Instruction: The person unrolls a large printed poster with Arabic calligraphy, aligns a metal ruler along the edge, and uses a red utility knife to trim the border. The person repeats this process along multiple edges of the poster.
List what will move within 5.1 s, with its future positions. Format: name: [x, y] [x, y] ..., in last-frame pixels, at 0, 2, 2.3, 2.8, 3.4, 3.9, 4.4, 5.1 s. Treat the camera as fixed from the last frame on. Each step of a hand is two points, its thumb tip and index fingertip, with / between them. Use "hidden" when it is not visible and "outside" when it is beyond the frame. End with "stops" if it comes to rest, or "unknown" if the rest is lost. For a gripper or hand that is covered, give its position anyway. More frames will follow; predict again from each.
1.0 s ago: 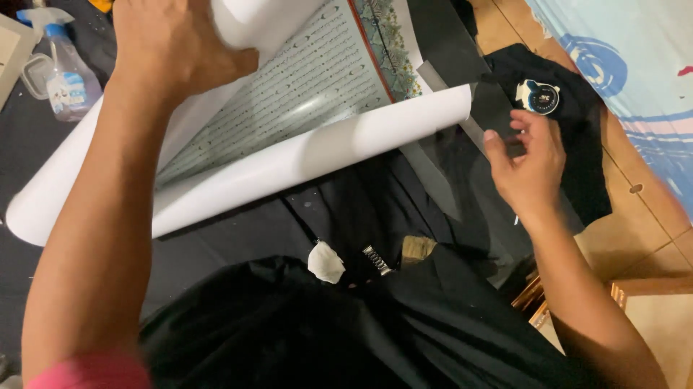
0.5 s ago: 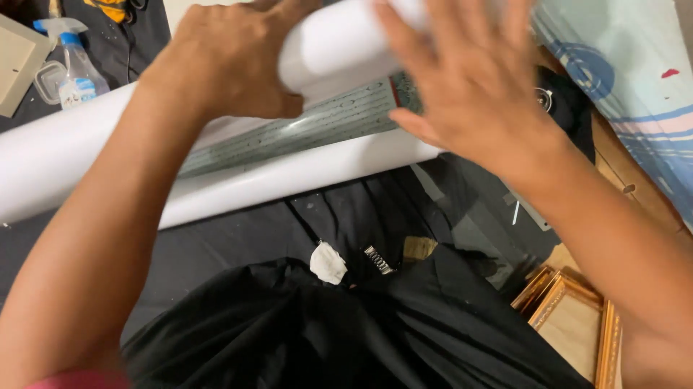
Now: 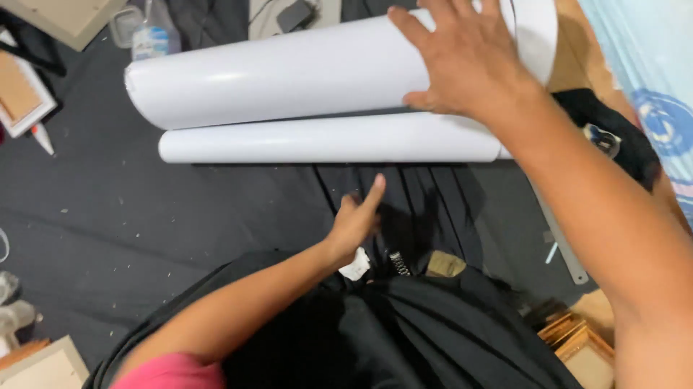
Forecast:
large Arabic calligraphy poster: [336, 110] [341, 98] [348, 95] [377, 84] [370, 103] [368, 127] [360, 158] [366, 164]
metal ruler: [546, 211] [546, 211] [546, 211] [546, 211] [546, 211] [546, 211] [578, 217] [562, 144]
left hand: [377, 171]/[374, 192] [303, 100]/outside [316, 85]/outside [295, 12]/outside [460, 212]/[452, 149] [418, 133]/[420, 62] [417, 190]/[440, 165] [452, 207]/[435, 179]
right hand: [396, 103]/[385, 10] [479, 170]/[480, 112] [439, 120]/[395, 66] [448, 154]/[425, 125] [421, 227]/[417, 215] [531, 238]/[545, 229] [559, 244]/[577, 240] [527, 180]/[523, 170]

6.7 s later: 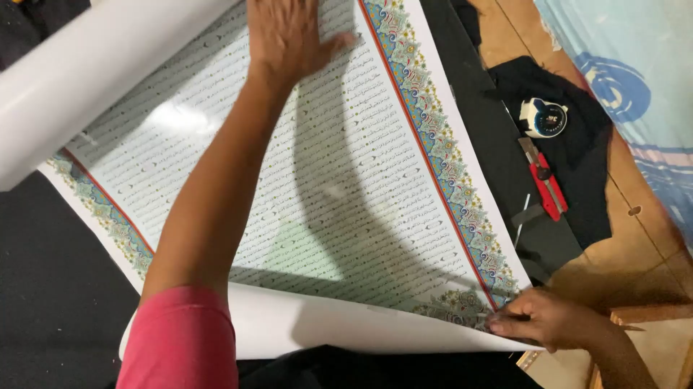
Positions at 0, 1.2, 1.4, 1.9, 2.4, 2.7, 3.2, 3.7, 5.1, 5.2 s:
large Arabic calligraphy poster: [281, 173] [250, 173] [249, 186] [280, 185] [290, 188] [284, 187] [283, 191] [276, 185] [281, 184] [282, 180]
metal ruler: hidden [475, 201] [473, 204] [456, 245] [448, 262] [449, 229] [447, 160] [425, 55] [408, 60] [406, 55]
red utility knife: [544, 178] [544, 178] [544, 178] [544, 178] [544, 178] [544, 178] [544, 178] [544, 178] [423, 142] [419, 141]
right hand: [493, 328]/[531, 328] [477, 210]/[479, 204] [470, 205]/[486, 199] [445, 237]/[451, 236] [443, 266]/[460, 259] [442, 238]/[455, 233] [442, 175]/[463, 172] [427, 82]/[445, 62] [405, 158]/[434, 107] [404, 155]/[427, 106]

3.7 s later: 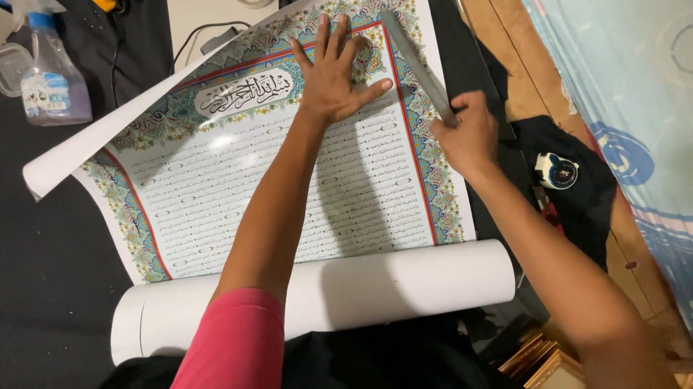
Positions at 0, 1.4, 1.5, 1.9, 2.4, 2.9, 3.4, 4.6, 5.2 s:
metal ruler: [439, 103] [408, 104] [408, 99] [404, 92] [405, 95] [409, 104] stops
red utility knife: [550, 213] [431, 178] [427, 176] [430, 196] [431, 207] [432, 214] stops
left hand: [390, 81]/[367, 48] [409, 109]/[386, 31] [409, 106]/[386, 31] [413, 106]/[389, 31] [414, 106]/[400, 40] [413, 108]/[396, 35] stops
right hand: [437, 121]/[456, 105] [408, 189]/[441, 145] [408, 187]/[435, 143] [424, 205]/[428, 170] [426, 214]/[433, 184] [431, 226]/[431, 180] stops

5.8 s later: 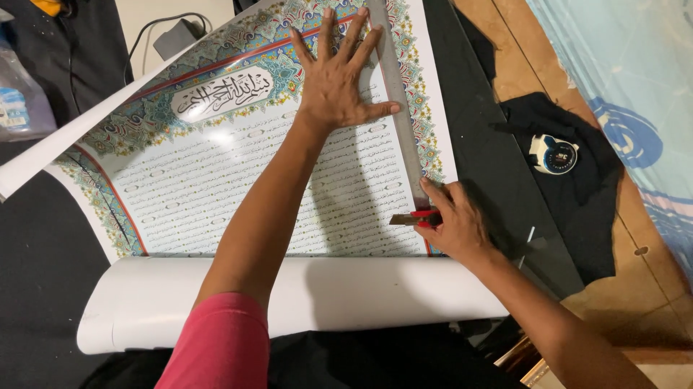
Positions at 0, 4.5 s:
metal ruler: [398, 100] [402, 116]
red utility knife: [426, 217] [427, 257]
right hand: [419, 227]/[422, 182] [434, 256]/[426, 220]

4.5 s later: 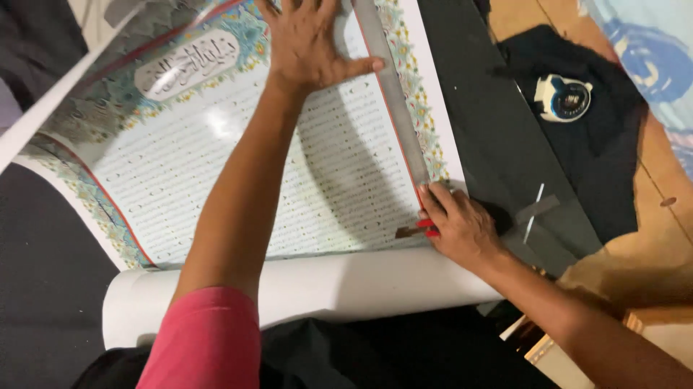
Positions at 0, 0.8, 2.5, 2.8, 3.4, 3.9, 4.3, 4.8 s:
red utility knife: [427, 228] [428, 227] [428, 227] [429, 227] [429, 227] [428, 227] [430, 225] [448, 95]
right hand: [435, 227]/[423, 189] [435, 219]/[423, 188] [440, 224]/[424, 188] [438, 224]/[425, 188] [438, 222]/[425, 189] [437, 219]/[424, 189] [440, 223]/[423, 191] [433, 116]/[450, 96]

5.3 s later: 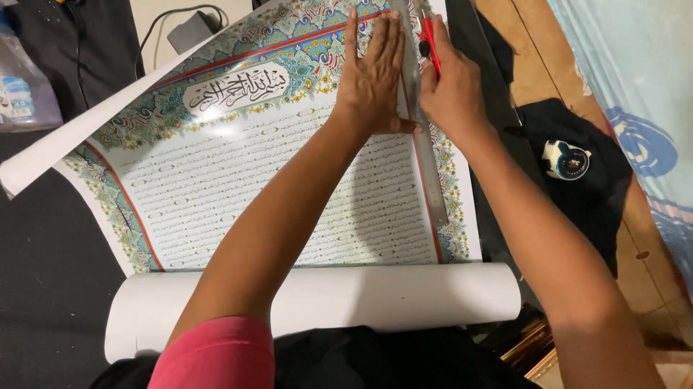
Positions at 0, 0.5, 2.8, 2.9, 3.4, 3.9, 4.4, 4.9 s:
metal ruler: [418, 117] [420, 118] [417, 121] [420, 125] [419, 126] [422, 133] [419, 127] [421, 137]
red utility knife: [428, 43] [421, 45] [438, 166] [439, 166] [438, 166] [444, 198] [445, 195] [449, 218]
left hand: [422, 135]/[408, 27] [422, 133]/[409, 25] [420, 127]/[396, 76] [422, 123]/[434, 57] [430, 177]/[419, 90] [431, 175]/[422, 97] [437, 204]/[426, 129] [438, 204]/[426, 130]
right hand: [427, 65]/[437, 15] [424, 67]/[430, 19] [434, 196]/[445, 152] [433, 196]/[446, 151] [432, 195]/[445, 149] [440, 231]/[452, 186] [447, 219]/[451, 182] [456, 241]/[455, 205]

